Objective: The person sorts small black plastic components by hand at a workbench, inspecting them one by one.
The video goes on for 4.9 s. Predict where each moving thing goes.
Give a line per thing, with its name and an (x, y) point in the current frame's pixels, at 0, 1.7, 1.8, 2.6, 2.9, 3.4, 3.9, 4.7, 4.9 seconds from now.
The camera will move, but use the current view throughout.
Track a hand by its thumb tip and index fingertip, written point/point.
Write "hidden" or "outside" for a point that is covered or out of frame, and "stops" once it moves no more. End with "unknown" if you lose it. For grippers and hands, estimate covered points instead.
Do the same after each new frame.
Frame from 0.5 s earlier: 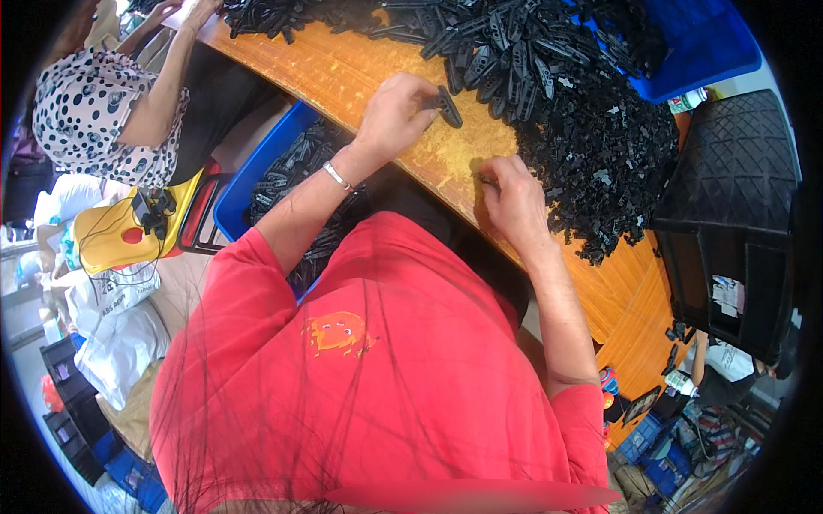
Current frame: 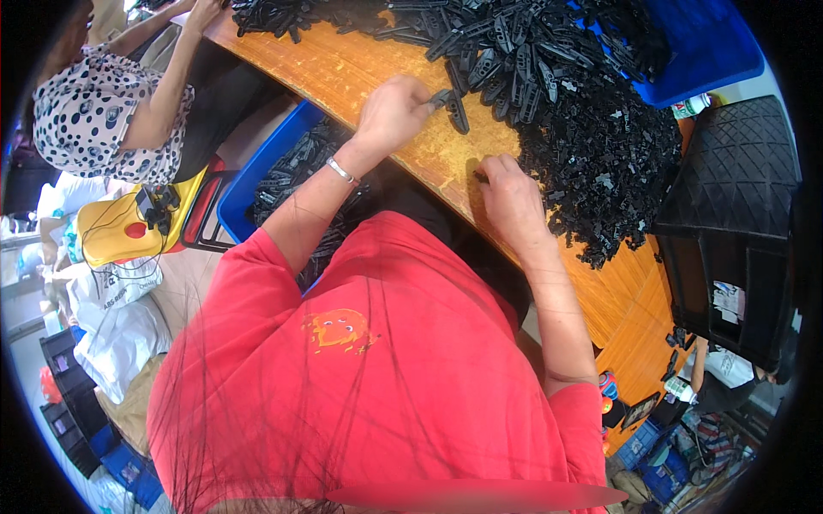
long black plastic clip piece: (438, 99) (464, 123) (464, 123) (454, 142) (463, 150) (332, 150) hidden hidden hidden
long black plastic clip piece: (458, 113) (458, 113) (458, 113) (458, 113) (458, 113) (458, 113) (459, 118) (477, 119) (478, 119)
small black plastic insert: (481, 176) (474, 131) (474, 131) hidden hidden hidden hidden hidden hidden
left hand: (426, 112)/(420, 103) (448, 119)/(465, 111) (448, 119)/(465, 111) (457, 118)/(468, 129) (458, 158)/(464, 143) (337, 160)/(347, 151) (451, 110)/(462, 103) (465, 118)/(481, 102) (468, 118)/(483, 102)
right hand: (493, 181)/(485, 171) (486, 144)/(488, 133) (487, 145)/(488, 133) (484, 148)/(482, 141) (477, 162)/(483, 146) (432, 200)/(439, 184) (520, 176)/(517, 171) (493, 135)/(499, 131) (493, 137)/(500, 133)

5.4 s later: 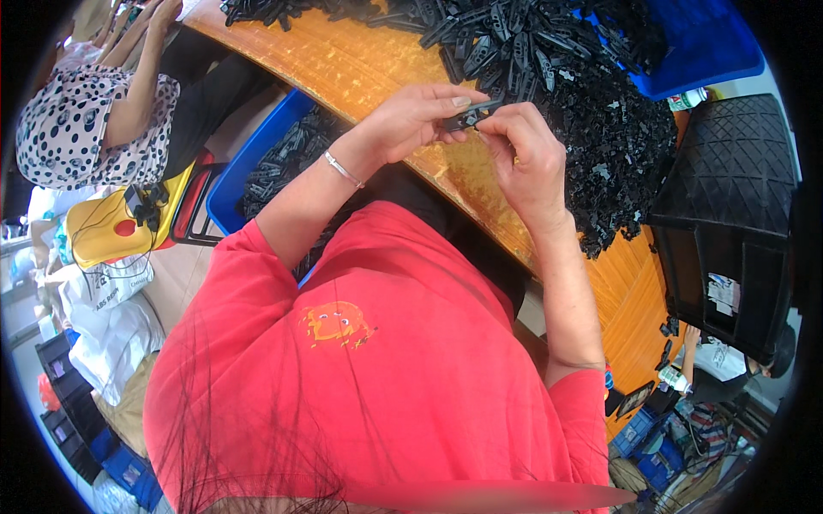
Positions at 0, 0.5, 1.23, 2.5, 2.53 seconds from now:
long black plastic clip piece: (471, 117) (458, 133) hidden hidden hidden
long black plastic clip piece: (451, 64) (451, 64) (451, 64) (449, 85) (449, 85)
left hand: (460, 99)/(482, 101) (460, 137)/(473, 127) (396, 89)/(408, 74) (441, 100)/(432, 85) (441, 100)/(431, 85)
right hand: (489, 130)/(491, 124) (470, 145)/(482, 136) (518, 157)/(523, 147) (495, 150)/(499, 136) (494, 149)/(498, 136)

